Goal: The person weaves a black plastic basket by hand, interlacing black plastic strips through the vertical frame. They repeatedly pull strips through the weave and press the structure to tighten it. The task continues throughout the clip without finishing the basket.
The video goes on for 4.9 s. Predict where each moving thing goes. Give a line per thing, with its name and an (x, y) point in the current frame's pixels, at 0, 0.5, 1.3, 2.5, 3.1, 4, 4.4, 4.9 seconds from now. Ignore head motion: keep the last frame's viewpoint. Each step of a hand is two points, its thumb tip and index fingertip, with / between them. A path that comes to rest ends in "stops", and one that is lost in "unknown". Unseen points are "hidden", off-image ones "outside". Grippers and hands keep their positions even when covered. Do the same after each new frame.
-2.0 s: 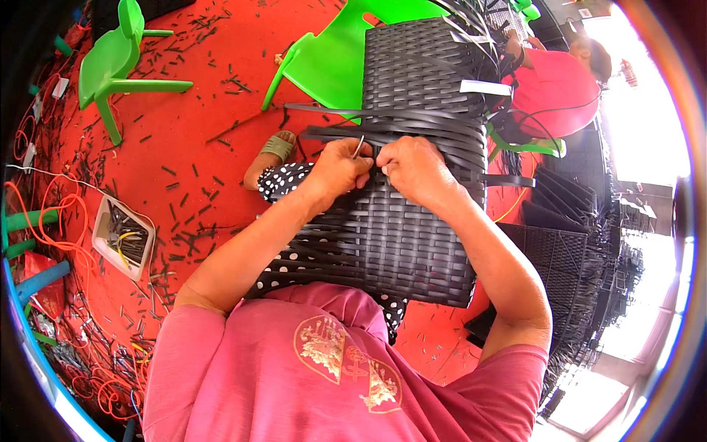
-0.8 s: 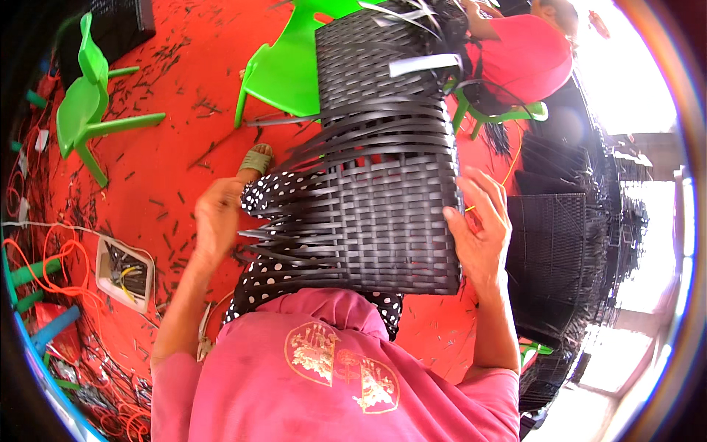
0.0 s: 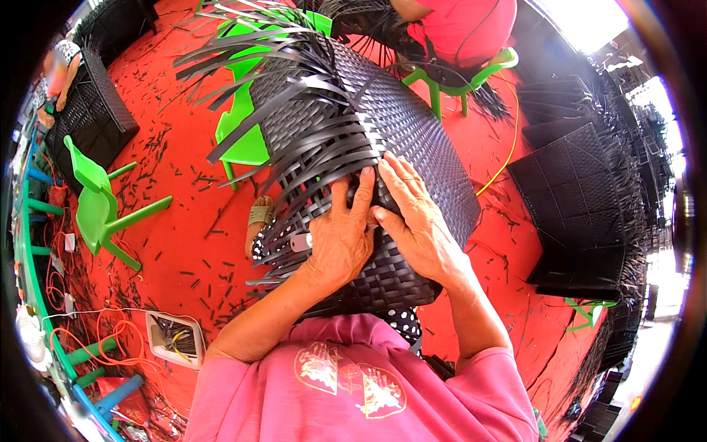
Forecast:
black woven plastic basket: (365, 177) (376, 184) (370, 176) (356, 175) (356, 175) (339, 173) stops
metal weaving tool: (304, 241) (300, 247) (249, 222) hidden hidden (304, 170) (327, 171) (323, 221)
black plastic strip: hidden hidden (335, 169) (446, 151) (458, 157) (390, 139) (400, 149) (394, 154)
left hand: (372, 213)/(367, 166) (388, 211)/(373, 168) (305, 182)/(311, 171) (357, 255)/(358, 253) (369, 257)/(366, 247) (331, 171)/(345, 164) (354, 174)/(357, 180) (343, 167)/(352, 171)
right hand: (380, 213)/(386, 164) (379, 283)/(409, 219) (383, 171)/(380, 166) (393, 271)/(370, 245) (417, 259)/(418, 251) (402, 141)/(391, 123) (407, 151)/(402, 135) (396, 154)/(392, 150)

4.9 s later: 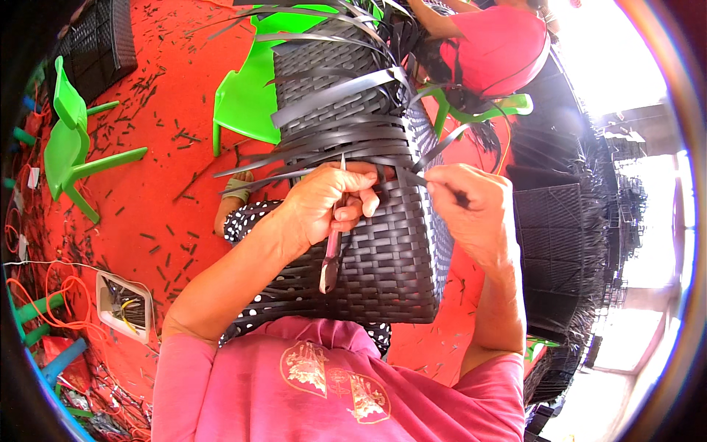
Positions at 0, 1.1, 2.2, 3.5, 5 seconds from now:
black woven plastic basket: (362, 177) (345, 187) (354, 181) stops
metal weaving tool: (336, 227) hidden (306, 163) (284, 165) hidden
black plastic strip: (436, 182) (451, 167) (434, 152) (446, 152) (428, 155)
left hand: (371, 175)/(380, 181) (319, 189)/(327, 192) (334, 176)/(338, 184) (307, 180)/(311, 183) (294, 189)/(293, 191)
right hand: (439, 182)/(436, 177) (388, 194)/(372, 171) (358, 178)/(355, 171) (322, 167)/(322, 166) (306, 186)/(310, 186)

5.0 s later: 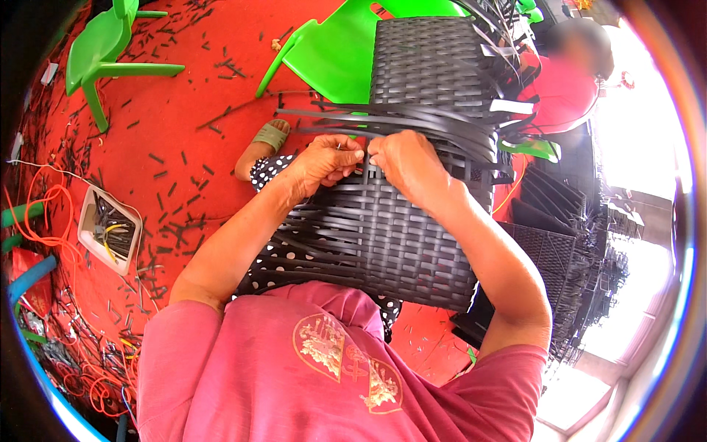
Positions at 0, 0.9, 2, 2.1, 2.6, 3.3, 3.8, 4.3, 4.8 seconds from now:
black woven plastic basket: (425, 171) (425, 165) (421, 169) (422, 168) (419, 170) (425, 189) stops
metal weaving tool: hidden (291, 194) (307, 181) (311, 183) hidden hidden hidden (346, 150) (328, 139)
left hand: (361, 154)/(358, 156) (363, 190)/(374, 166) (374, 185)/(386, 167) (370, 183)/(384, 167) (372, 144)/(351, 161) (362, 157)/(339, 181) (347, 185)/(351, 177) (429, 185)/(431, 182) (406, 181)/(430, 170)
right hand: (379, 157)/(383, 158) (413, 218)/(427, 177) (422, 210)/(432, 174) (422, 209)/(430, 174) (436, 286)/(470, 252) (427, 308)/(460, 288) (443, 319)/(472, 296) (462, 205)/(470, 198) (465, 209)/(472, 198)

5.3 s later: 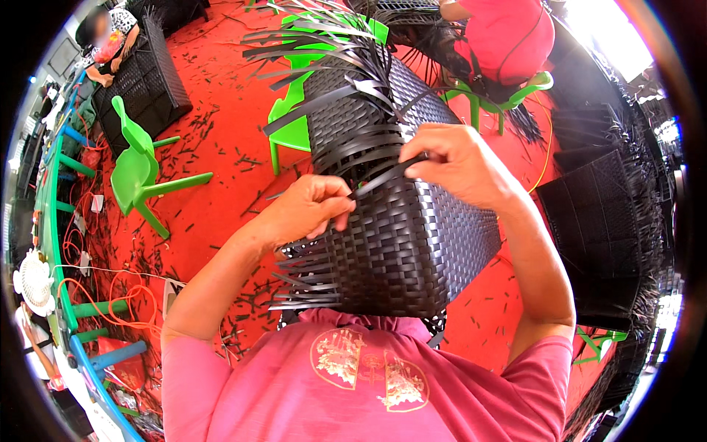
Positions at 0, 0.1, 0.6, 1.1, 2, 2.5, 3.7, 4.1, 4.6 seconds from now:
black woven plastic basket: (395, 188) (395, 188) (395, 188) (395, 188) (390, 186) (390, 187) (379, 188) stops
black plastic strip: (384, 177) (390, 180) (483, 162) (476, 122) (456, 87) (448, 87) (466, 128) (456, 122) (449, 136)
left hand: (352, 204)/(350, 211) (338, 212)/(337, 225) (390, 245)/(390, 241) (387, 227)/(382, 227) (389, 185)/(392, 166) (389, 176)/(393, 164) (363, 184)/(374, 183) (364, 178)/(370, 182) (329, 193)/(337, 192)
right hand: (414, 173)/(408, 161) (439, 165)/(432, 153) (452, 235)/(441, 222) (465, 225)/(457, 215) (436, 170)/(450, 182) (434, 161)/(447, 170) (392, 171)/(395, 168) (380, 168)/(380, 165) (356, 175)/(361, 175)

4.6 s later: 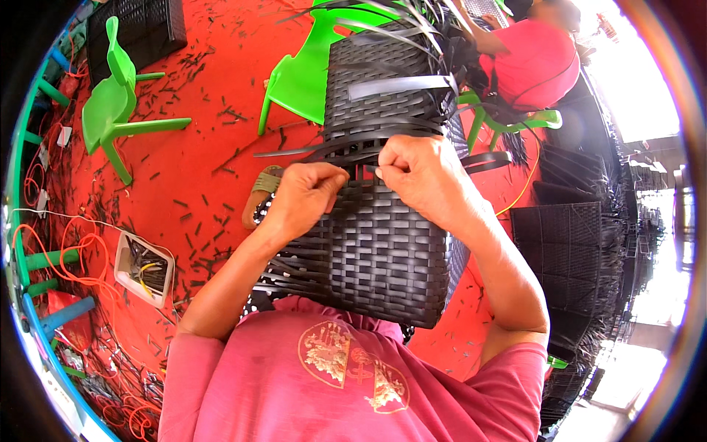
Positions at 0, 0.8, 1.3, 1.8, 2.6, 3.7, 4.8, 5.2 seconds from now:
black woven plastic basket: (392, 182) (386, 181) (390, 181) (389, 181) (381, 179) (417, 175) (430, 183) (430, 183)
metal weaving tool: hidden hidden hidden hidden (191, 224) (326, 191) (206, 174) (245, 182)
black plastic strip: (492, 160) (476, 169) (479, 171) (479, 171) (277, 188) hidden hidden hidden
black plastic strip: hidden hidden hidden hidden hidden hidden (394, 128) (369, 137)
left hand: (342, 178)/(349, 177) (320, 162)/(324, 167) (328, 179)/(338, 178) (326, 183)/(340, 178) (243, 193)/(240, 193) (404, 202)/(415, 177) (288, 125)/(294, 115) (353, 166)/(358, 156)
right hand: (386, 169)/(390, 170) (338, 166)/(336, 170) (358, 175)/(358, 176) (356, 169)/(354, 174) (372, 273)/(358, 250) (425, 209)/(439, 174) (433, 148)/(430, 127) (455, 227)/(486, 201)

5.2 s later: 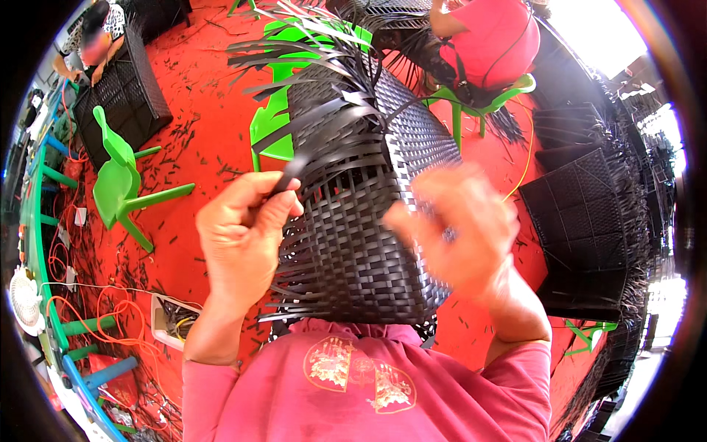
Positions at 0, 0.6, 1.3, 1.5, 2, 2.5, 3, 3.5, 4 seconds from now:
black woven plastic basket: (373, 188) (373, 188) (373, 188) (373, 188) (373, 188) (373, 188) (373, 188) (373, 188) (358, 189)
metal weaving tool: (223, 227) (279, 224) (279, 234) (287, 217) (284, 218) (277, 204) (231, 195) (304, 172) (339, 177)
black plastic strip: (296, 168) (300, 193) (445, 160) (398, 182) (275, 242) (270, 166) (248, 152) (465, 176) (441, 156)
left hand: (290, 195)/(292, 186) (325, 220)/(341, 210) (314, 233)/(323, 240) (340, 221)/(343, 192) (329, 216)/(341, 206) (281, 167)/(301, 161) (218, 147)/(248, 134) (363, 153)/(377, 144) (355, 183)/(363, 178)
right hand: (386, 220)/(408, 187) (334, 301)/(348, 281) (442, 226)/(457, 217) (378, 292)/(389, 261) (367, 181)/(356, 170) (369, 172)/(369, 167) (383, 104)/(378, 104) (431, 96)/(426, 83) (473, 153)/(473, 147)

